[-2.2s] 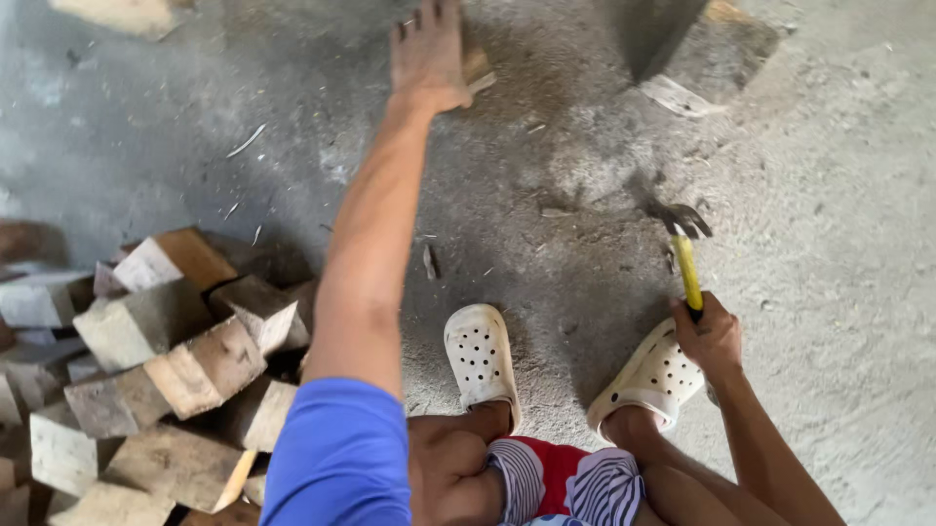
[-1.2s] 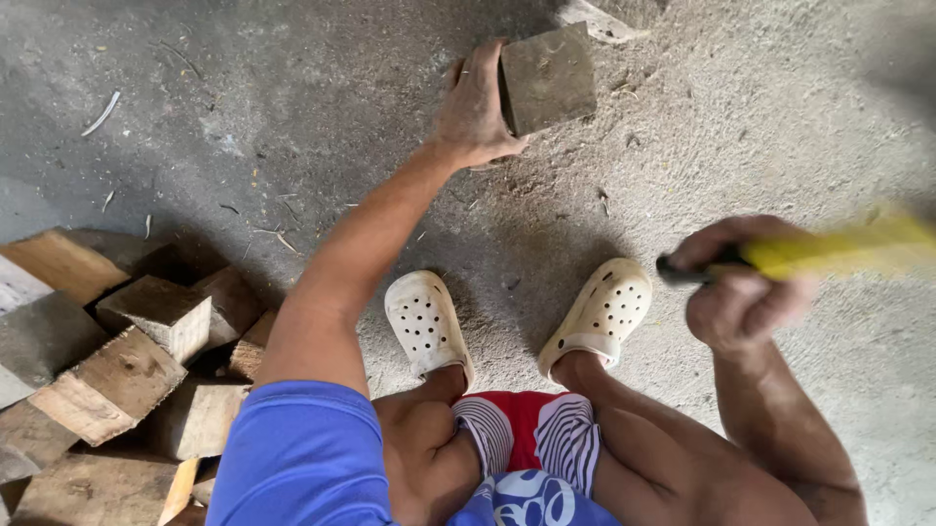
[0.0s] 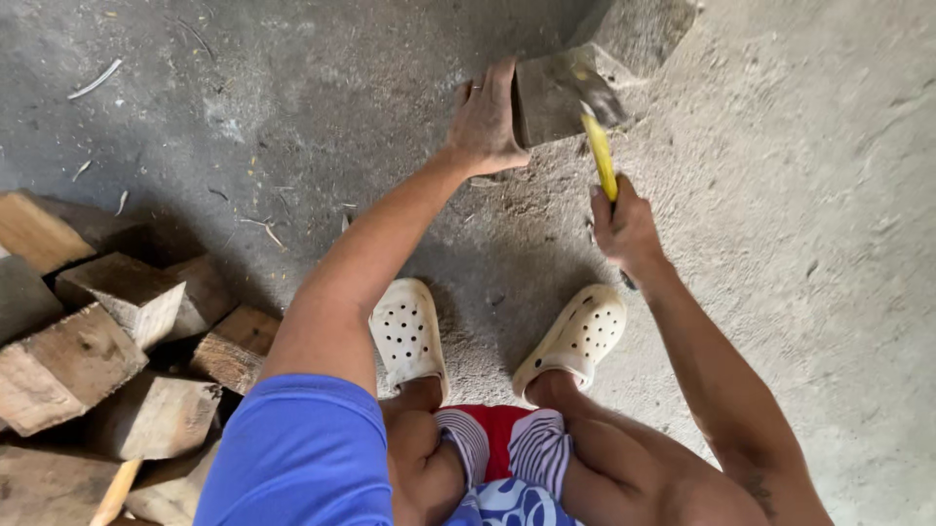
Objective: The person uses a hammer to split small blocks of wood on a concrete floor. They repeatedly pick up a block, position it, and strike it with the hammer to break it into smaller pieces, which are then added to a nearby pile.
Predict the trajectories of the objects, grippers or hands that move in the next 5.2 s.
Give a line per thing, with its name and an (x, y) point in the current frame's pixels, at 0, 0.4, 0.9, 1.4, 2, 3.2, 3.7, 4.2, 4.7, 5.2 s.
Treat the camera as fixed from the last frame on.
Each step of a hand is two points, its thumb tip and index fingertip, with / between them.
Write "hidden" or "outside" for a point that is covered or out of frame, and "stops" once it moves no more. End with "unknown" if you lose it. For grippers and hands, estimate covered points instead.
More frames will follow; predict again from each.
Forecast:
yellow-handled claw hammer: (601, 158) (812, 299) (606, 227) (601, 214) (603, 213) (621, 236) (760, 357) (881, 474) (644, 227) (895, 393)
gray-brown wood block: (556, 96) (556, 108) (557, 97) (557, 96) (547, 98) (531, 98) (569, 140) (568, 143) (528, 114) (538, 119)
left hand: (531, 158)/(513, 59) (530, 161)/(511, 69) (531, 155)/(511, 58) (534, 159)/(511, 57) (523, 159)/(500, 67) (529, 164)/(489, 78) (537, 191)/(535, 101) (537, 193)/(533, 98) (500, 148)/(513, 41) (500, 171)/(520, 70)
right hand: (621, 185)/(605, 189) (730, 290)/(710, 253) (612, 260)/(599, 280) (599, 238)/(596, 253) (604, 249)/(586, 270) (616, 266)/(606, 279) (646, 250)/(628, 250) (749, 331)/(727, 312) (610, 268)/(612, 270) (854, 378)/(792, 325)

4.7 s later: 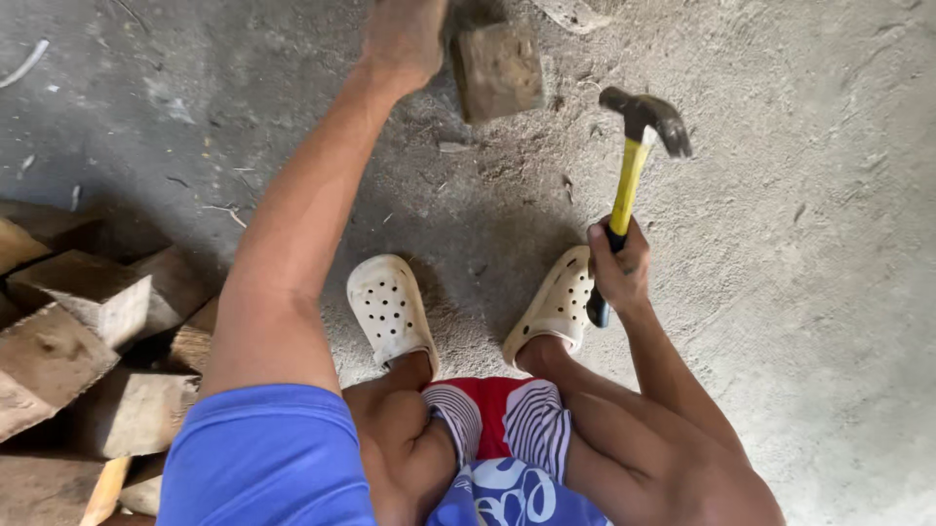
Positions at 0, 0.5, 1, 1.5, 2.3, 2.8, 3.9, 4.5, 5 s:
yellow-handled claw hammer: (627, 184) (888, 342) (881, 289) (606, 150) (601, 195) (794, 340) (604, 225) (602, 226) (610, 223)
gray-brown wood block: (497, 70) (509, 75) (512, 80) (520, 74) (518, 77) (507, 77) (489, 77) (505, 92) (488, 81)
left hand: (471, 110)/outside (473, 135)/(485, 21) (479, 135)/(489, 21) (481, 134)/(491, 19) (487, 144)/(474, 25) (483, 145)/(467, 30) (466, 128)/(473, 45) (477, 97)/(455, 43) (477, 107)/(449, 35)
right hand: (594, 231)/(597, 232) (845, 329)/(780, 277) (820, 261)/(764, 254) (579, 201)/(578, 206) (556, 202)/(560, 210) (568, 213)/(576, 217) (580, 269)/(590, 265) stops

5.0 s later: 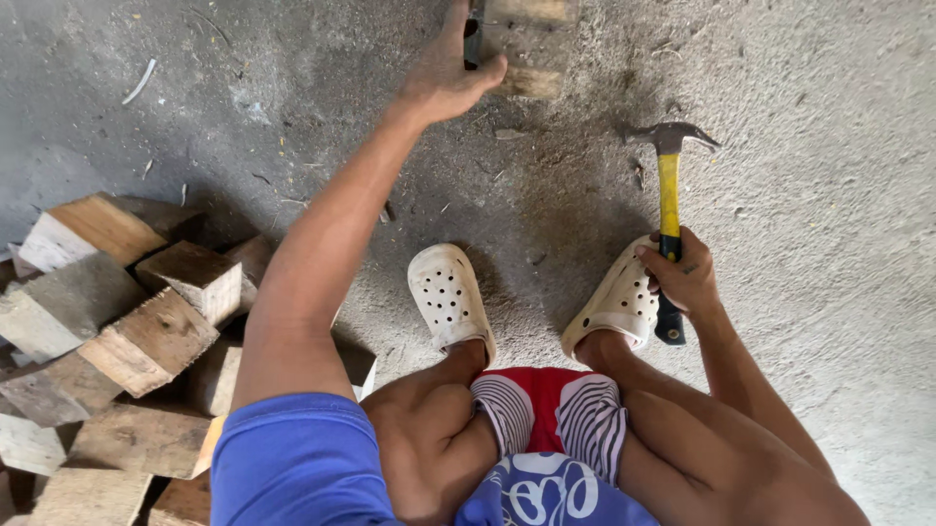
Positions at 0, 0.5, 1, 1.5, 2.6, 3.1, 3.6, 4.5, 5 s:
yellow-handled claw hammer: (668, 197) outside (877, 290) (754, 150) (654, 188) (651, 209) (644, 206) (658, 187) (611, 101)
gray-brown wood block: (526, 47) (555, 67) (556, 72) (558, 68) (455, 57) outside outside hidden hidden
dark weathered wood block with orange patch: outside outside outside outside outside outside outside (535, 23) (545, 7)
left hand: (515, 75)/(487, 1) (556, 120)/(502, 27) (550, 120)/(506, 27) (542, 125)/(510, 36) (450, 127)/(420, 3) outside outside (536, 95)/outside (538, 88)/outside
right hand: (639, 249)/(653, 244) (721, 209)/(721, 193) (723, 237)/(727, 230) (668, 197)/(663, 190) (629, 231)/(636, 234) (631, 249)/(636, 251) (628, 249)/(634, 245) (646, 235)/(648, 232) (613, 140)/(616, 147)

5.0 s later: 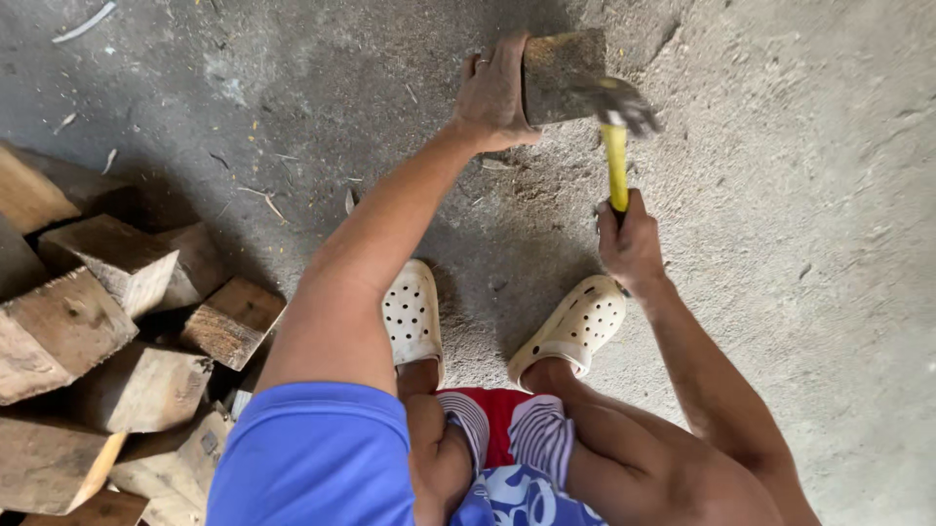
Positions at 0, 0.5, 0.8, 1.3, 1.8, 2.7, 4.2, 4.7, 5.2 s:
yellow-handled claw hammer: (616, 168) (621, 153) (890, 243) (845, 225) (797, 187) (769, 212) (621, 164) (668, 187) (777, 177)
dark weathered wood block with orange patch: (563, 76) (572, 78) (568, 99) (569, 102) (565, 104) (564, 97) (564, 94) stops
left hand: (540, 141)/(520, 32) (544, 143)/(530, 34) (543, 161)/(531, 57) (544, 165)/(532, 59) (541, 165)/(527, 60) (540, 160)/(524, 56) (538, 157)/(525, 52) (546, 152)/(527, 47) (547, 154)/(527, 53)
right hand: (613, 200)/(613, 206) (631, 180)/(620, 193) (746, 235)/(731, 211) (727, 231)/(714, 215) (694, 201)/(686, 193) (669, 214)/(667, 212) (625, 214)/(613, 226) (637, 228)/(618, 228) (682, 206)/(652, 200)

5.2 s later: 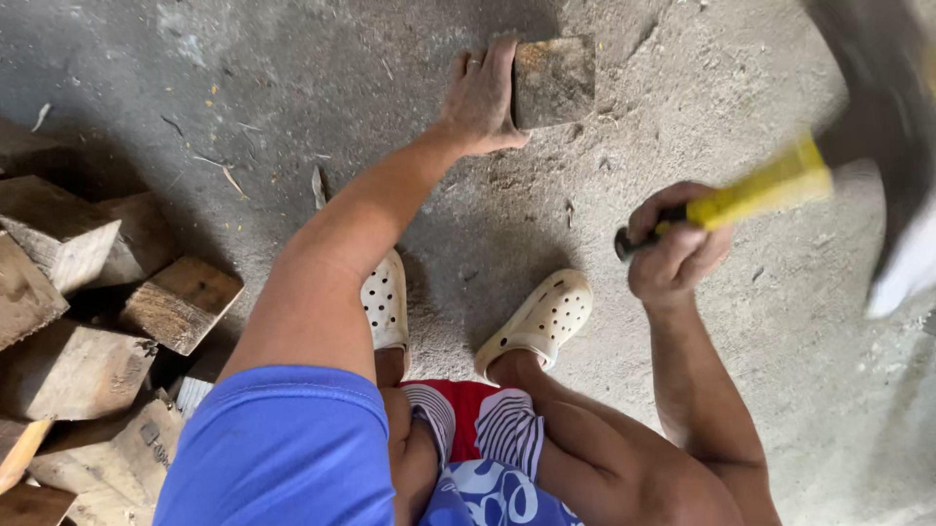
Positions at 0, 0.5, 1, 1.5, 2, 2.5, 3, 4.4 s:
yellow-handled claw hammer: (758, 187) (707, 177) (607, 154) (588, 161) (622, 166) (606, 208) (575, 227) (626, 179)
dark weathered wood block with orange patch: (554, 82) (556, 84) (555, 85) (554, 80) (550, 85) (554, 74) (565, 41) (547, 90)
left hand: (528, 143)/(516, 36) (528, 147)/(518, 36) (527, 150)/(519, 37) (524, 148)/(515, 36) (523, 149)/(513, 41) (535, 134)/(520, 22) (570, 96)/outside (519, 149)/(512, 37)
right hand: (666, 208)/(637, 200) (643, 198)/(617, 199) (603, 195)/(589, 205) (590, 201)/(583, 213) (621, 207)/(601, 227) (599, 242)/(580, 257) (575, 259)/(563, 277) (616, 199)/(602, 196)

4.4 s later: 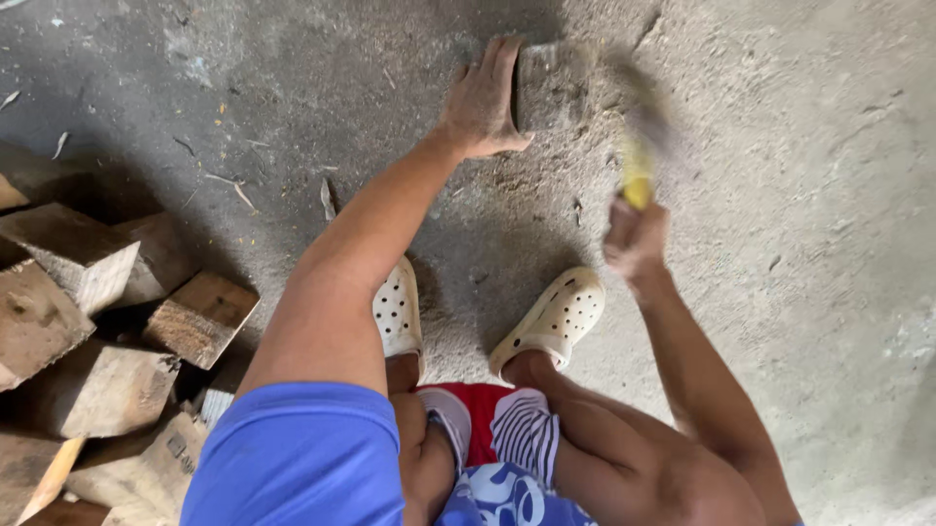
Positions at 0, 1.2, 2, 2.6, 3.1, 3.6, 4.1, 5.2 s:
yellow-handled claw hammer: (638, 172) (582, 195) (575, 172) (582, 134) (652, 119) (603, 181) (583, 182) (588, 125)
dark weathered wood block with orange patch: (554, 86) (558, 83) (561, 77) (552, 88) (567, 102) stops
left hand: (528, 147)/(517, 36) (538, 148)/(521, 41) (538, 146)/(522, 34) (539, 151)/(524, 41) (537, 166)/(536, 57) (541, 156)/(533, 53) (549, 160)/(542, 54) (542, 166)/(544, 61)
right hand: (628, 193)/(614, 190) (587, 245)/(592, 213) (575, 219)/(580, 185) (581, 191)/(589, 159) (628, 185)/(621, 153) (599, 234)/(611, 197) (571, 237)/(591, 198) (572, 184)/(597, 153)

